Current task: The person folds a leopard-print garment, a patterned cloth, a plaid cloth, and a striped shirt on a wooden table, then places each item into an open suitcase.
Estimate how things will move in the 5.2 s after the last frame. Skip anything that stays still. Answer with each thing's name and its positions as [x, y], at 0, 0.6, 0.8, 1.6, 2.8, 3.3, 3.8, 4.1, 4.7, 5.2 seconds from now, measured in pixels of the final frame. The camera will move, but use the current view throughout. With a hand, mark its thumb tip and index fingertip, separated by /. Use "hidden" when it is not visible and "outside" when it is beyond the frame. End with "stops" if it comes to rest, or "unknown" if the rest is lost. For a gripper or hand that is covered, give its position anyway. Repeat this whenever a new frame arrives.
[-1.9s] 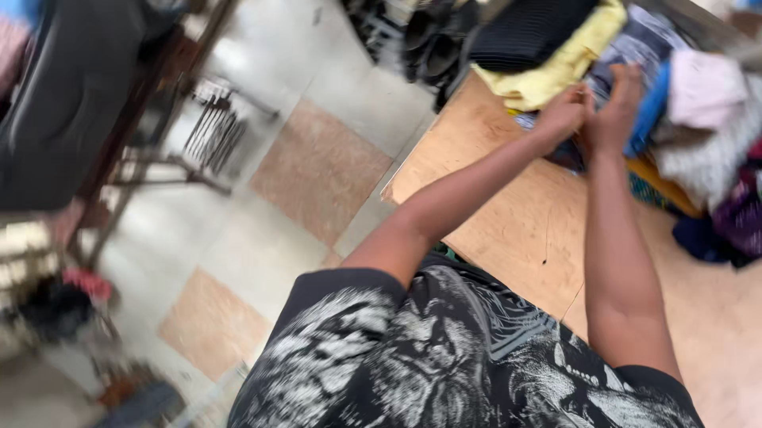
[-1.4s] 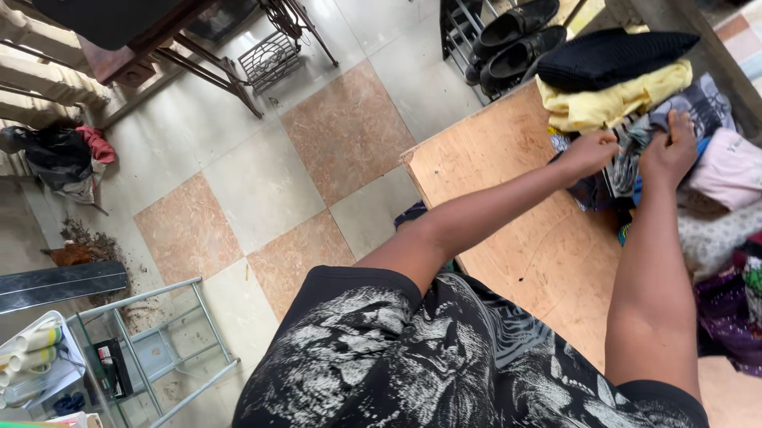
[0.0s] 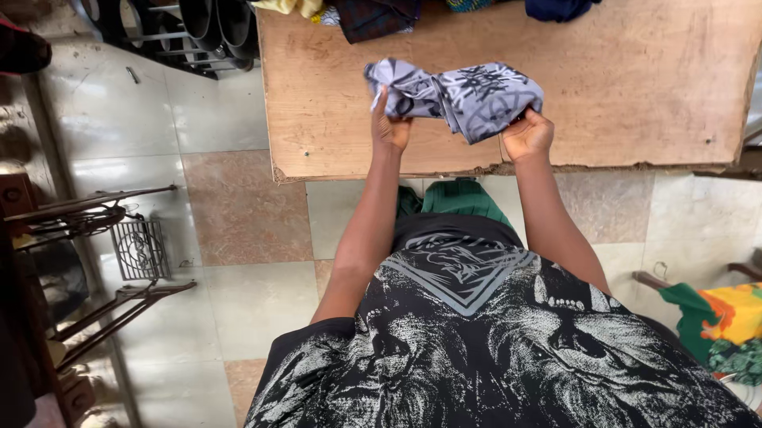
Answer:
grey and black patterned cloth: [458, 97] [440, 120] [436, 121] [486, 111] [503, 68] [499, 108] [498, 115] [495, 122] [490, 115] [491, 107]
left hand: [385, 89]/[388, 82] [375, 142]/[342, 145] [411, 145]/[383, 125] [427, 151]/[405, 120] [399, 93]/[404, 87] [395, 170]/[402, 160] [425, 157]/[408, 130] [408, 152]/[392, 139] [384, 59]/[388, 69] [421, 110]/[398, 89]
right hand: [527, 105]/[521, 85] [466, 134]/[488, 102] [451, 144]/[474, 104] [627, 93]/[630, 81] [605, 81]/[609, 72] [604, 155]/[596, 154] [566, 137]/[586, 110] [582, 128]/[596, 120] unknown

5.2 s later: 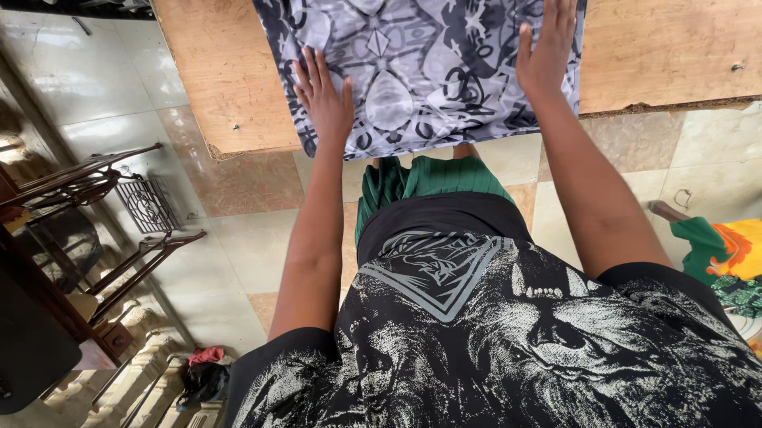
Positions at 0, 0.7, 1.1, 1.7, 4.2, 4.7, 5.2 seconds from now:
grey and black patterned cloth: [429, 65] [425, 86] [434, 80] [426, 57] [438, 77] [432, 90] [430, 91]
left hand: [346, 76]/[313, 53] [321, 123]/[280, 118] [319, 138]/[302, 148] [295, 132]/[282, 132] [293, 77]/[294, 63] [307, 134]/[312, 122] [365, 118]/[334, 94]
right hand: [528, 24]/outside [544, 79]/[574, 53] [557, 108]/[584, 105] [587, 86]/[599, 76] unknown

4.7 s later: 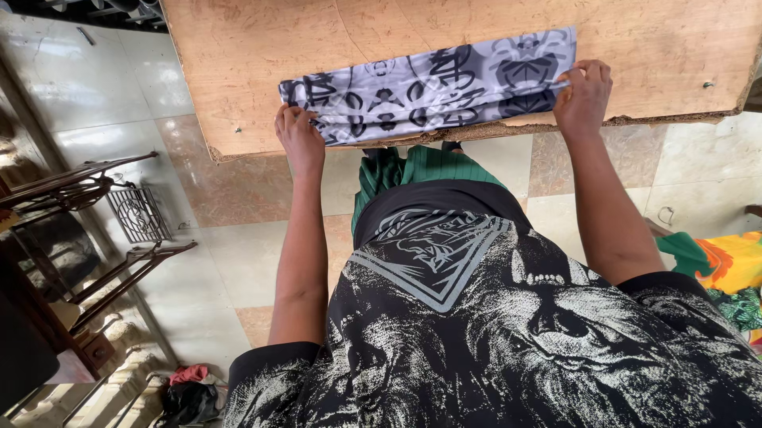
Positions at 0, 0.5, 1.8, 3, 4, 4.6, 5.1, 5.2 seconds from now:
grey and black patterned cloth: [429, 89] [427, 92] [439, 90] [386, 95] [386, 99] [387, 96] [446, 82] [444, 80]
left hand: [308, 128]/[313, 116] [364, 116]/[335, 92] [447, 116]/[441, 84] [390, 103]/[388, 102] [399, 121]/[395, 85] [406, 125]/[394, 87] [406, 109]/[394, 85] [400, 103]/[389, 85]
right hand: [569, 91]/[563, 80] [478, 88]/[509, 58] [565, 82]/[579, 64] [437, 124]/[443, 85] [444, 99]/[465, 61] [468, 95]/[474, 92] [523, 60]/[531, 54] [514, 58]/[522, 51]

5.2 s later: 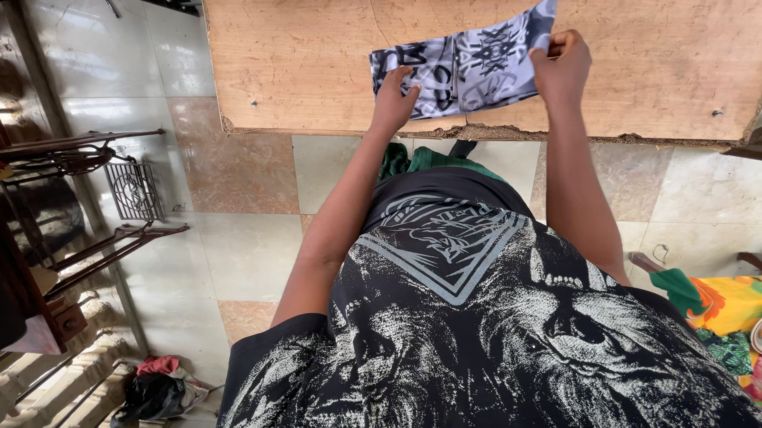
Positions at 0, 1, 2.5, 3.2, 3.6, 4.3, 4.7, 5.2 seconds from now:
grey and black patterned cloth: [464, 69] [406, 79] [381, 66] [383, 83] [383, 78] [294, 179] [229, 220] [177, 277]
left hand: [418, 88]/[410, 70] [377, 88]/[362, 87] [370, 101]/[342, 45] [373, 78]/[372, 79] [370, 90]/[371, 85] [293, 200]/[286, 192] [233, 240]/[226, 233] [179, 295]/[174, 287]
right hand: [536, 51]/[545, 45] [418, 117]/[416, 74] [407, 61]/[428, 28] [403, 54]/[408, 63] [400, 46]/[402, 48] [286, 148]/[280, 155] [216, 193]/[212, 199] [153, 255]/[153, 259]

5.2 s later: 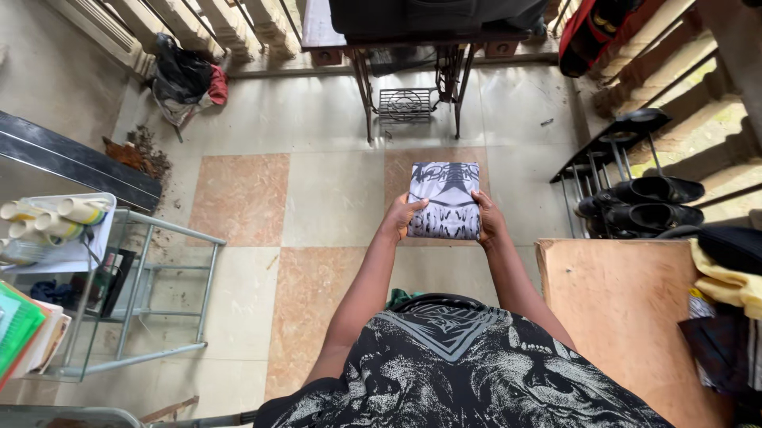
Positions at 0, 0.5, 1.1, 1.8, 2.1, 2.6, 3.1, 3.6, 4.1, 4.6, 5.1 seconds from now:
grey and black patterned cloth: [444, 201] [427, 149] [436, 33] outside outside outside outside outside stops
left hand: [427, 200]/[429, 192] [411, 147]/[412, 142] [422, 32]/[420, 31] outside outside outside outside outside outside outside outside
right hand: [474, 189]/[467, 186] [452, 131]/[444, 129] [462, 11]/[454, 10] outside outside outside outside outside outside outside outside

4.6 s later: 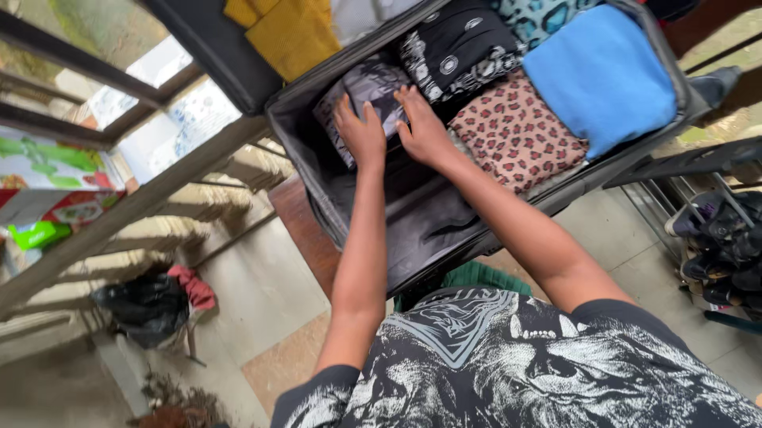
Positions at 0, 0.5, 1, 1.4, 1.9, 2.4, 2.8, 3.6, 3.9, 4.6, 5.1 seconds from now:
left hand: [371, 104]/[347, 93] [569, 144]/[572, 121] outside outside outside outside outside outside outside outside outside
right hand: [400, 122]/[399, 92] [582, 154]/[577, 134] outside outside outside outside outside outside outside outside outside

